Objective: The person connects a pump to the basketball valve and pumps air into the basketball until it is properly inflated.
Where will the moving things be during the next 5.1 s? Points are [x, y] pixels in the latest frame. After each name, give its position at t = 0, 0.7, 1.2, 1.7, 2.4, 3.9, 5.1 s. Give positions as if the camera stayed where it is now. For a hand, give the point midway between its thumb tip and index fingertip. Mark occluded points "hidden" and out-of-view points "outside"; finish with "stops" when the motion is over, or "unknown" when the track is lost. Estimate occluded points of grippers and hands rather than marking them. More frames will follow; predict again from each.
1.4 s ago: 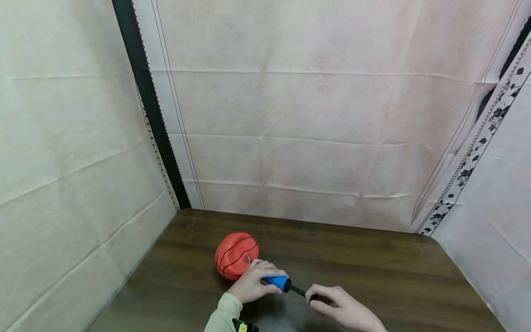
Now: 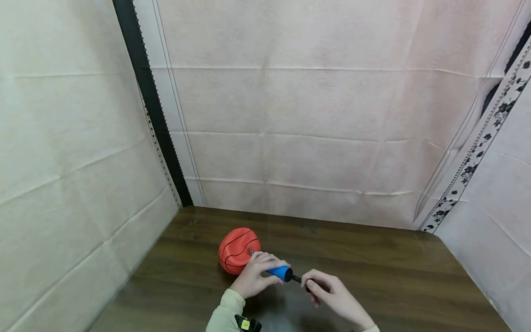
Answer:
right hand: [302, 285] [299, 279] [315, 281] [306, 284] [311, 289] [306, 295] [296, 289]

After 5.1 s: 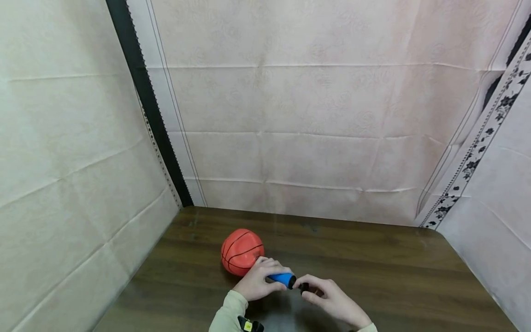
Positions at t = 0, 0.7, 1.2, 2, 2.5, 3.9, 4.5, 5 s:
blue and black hand pump: [284, 279] [281, 274] [285, 276] [278, 271] [282, 274] [280, 272] [277, 267] [280, 271]
left hand: [289, 280] [284, 274] [290, 276] [281, 271] [287, 275] [286, 274] [281, 269] [286, 272]
right hand: [296, 289] [320, 291] [303, 281] [319, 287] [294, 283] [289, 279] [321, 285] [290, 278]

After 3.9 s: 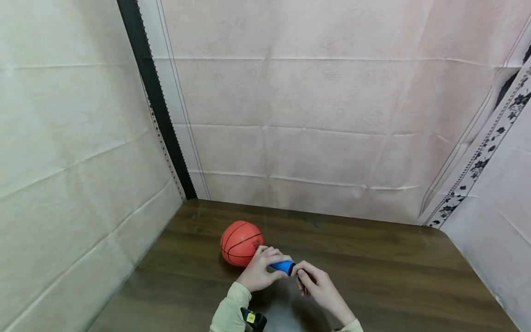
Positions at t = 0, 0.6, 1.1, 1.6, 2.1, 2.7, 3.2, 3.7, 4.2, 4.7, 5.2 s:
right hand: [292, 274] [324, 281] [293, 273] [316, 278] [301, 272] [310, 280] [309, 271] [298, 278] [323, 276] [300, 268] [313, 272]

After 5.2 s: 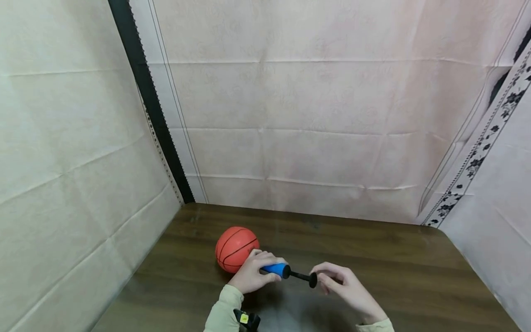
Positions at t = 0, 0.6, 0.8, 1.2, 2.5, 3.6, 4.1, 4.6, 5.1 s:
blue and black hand pump: [279, 269] [285, 274] [288, 277] [285, 280] [282, 269] [280, 268] [285, 275] [282, 271] [282, 269]
left hand: [283, 271] [290, 274] [294, 278] [291, 282] [288, 270] [284, 268] [290, 276] [285, 272] [289, 272]
right hand: [314, 275] [311, 275] [300, 279] [299, 292] [299, 275] [309, 271] [299, 282] [332, 294] [300, 275]

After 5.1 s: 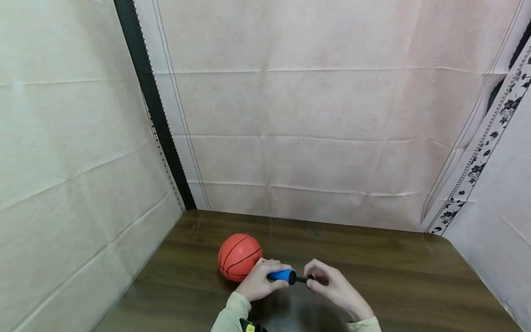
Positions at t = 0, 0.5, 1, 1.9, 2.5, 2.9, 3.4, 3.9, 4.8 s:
left hand: [290, 277] [284, 276] [283, 274] [286, 278] [280, 272] [288, 279] [287, 281] [282, 275] [286, 277]
right hand: [302, 280] [302, 285] [321, 289] [290, 284] [318, 294] [302, 286] [296, 294] [317, 302] [292, 285]

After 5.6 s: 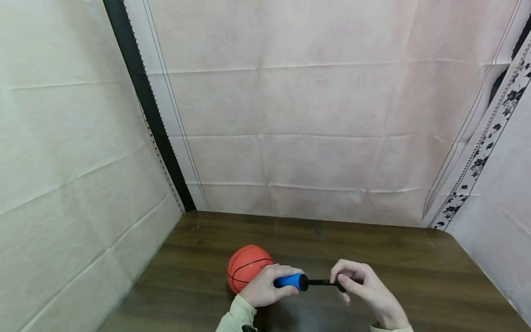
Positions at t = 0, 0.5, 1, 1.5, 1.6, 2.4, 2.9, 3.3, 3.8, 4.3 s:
blue and black hand pump: [295, 281] [290, 275] [291, 273] [295, 275] [295, 276] [285, 271] stops
left hand: [299, 281] [297, 277] [294, 272] [301, 273] [301, 274] [291, 270] stops
right hand: [331, 281] [303, 282] [333, 280] [306, 276] [306, 277] [305, 273] [305, 278] [312, 275] [298, 275] [315, 272]

